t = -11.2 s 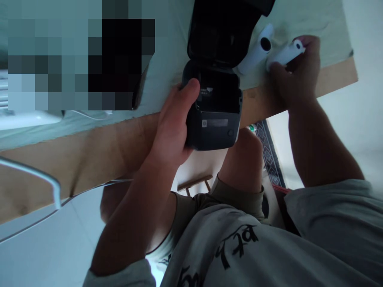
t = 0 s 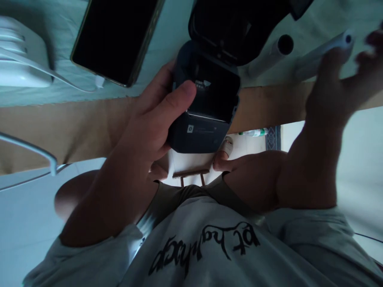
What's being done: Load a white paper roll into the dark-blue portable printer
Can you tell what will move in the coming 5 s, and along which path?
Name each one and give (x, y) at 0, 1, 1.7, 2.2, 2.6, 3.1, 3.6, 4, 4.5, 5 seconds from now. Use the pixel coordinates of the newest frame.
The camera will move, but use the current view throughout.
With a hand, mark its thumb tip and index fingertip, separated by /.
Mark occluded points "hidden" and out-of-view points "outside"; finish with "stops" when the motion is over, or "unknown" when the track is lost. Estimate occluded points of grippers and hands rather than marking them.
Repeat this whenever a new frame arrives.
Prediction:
dark-blue portable printer: (205, 96) (212, 94) (208, 91) (211, 99) (211, 100) (207, 95) (212, 95) (216, 95) (219, 103) (209, 91)
white paper roll with narrow core: (323, 57) (350, 50) (210, 102) (213, 128) (209, 132) (207, 128) (215, 116) (222, 106) (222, 110) hidden
left hand: (193, 73)/(206, 74) (197, 71)/(208, 60) (207, 113)/(193, 40) (197, 143)/(185, 40) (187, 88)/(201, 77) (164, 60)/(193, 66) unknown
right hand: (334, 59)/(378, 21) (306, 75)/(356, 16) (213, 137)/(213, 126) unknown

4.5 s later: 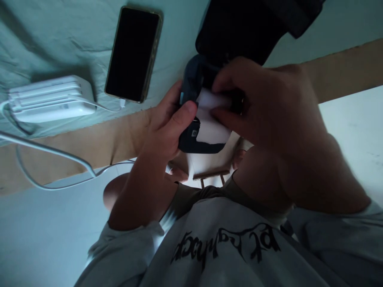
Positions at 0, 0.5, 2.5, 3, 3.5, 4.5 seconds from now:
dark-blue portable printer: (206, 100) (198, 91) (194, 102) (198, 94) (203, 92) (203, 96)
white paper roll with narrow core: (213, 105) hidden hidden (285, 46) stops
white paper roll with wide dark core: (264, 40) (264, 40) hidden (202, 102) (205, 119) (203, 128)
left hand: (188, 95)/(206, 91) (171, 82)/(186, 78) (183, 82)/(193, 84) (201, 117)/(180, 63) (203, 127)/(179, 62) (195, 99)/(192, 87)

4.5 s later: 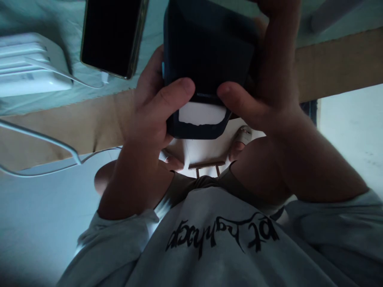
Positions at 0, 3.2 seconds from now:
white paper roll with wide dark core: (202, 113) (258, 44)
left hand: (195, 72)/(192, 56) (180, 65)/(194, 55)
right hand: (222, 92)/outside (262, 77)/outside

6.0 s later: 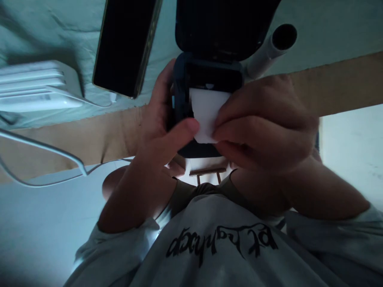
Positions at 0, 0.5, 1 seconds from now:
white paper roll with narrow core: (208, 112) (212, 129) (207, 144)
left hand: (193, 125)/(185, 69) (183, 95)/(169, 47) (186, 104)/(199, 84)

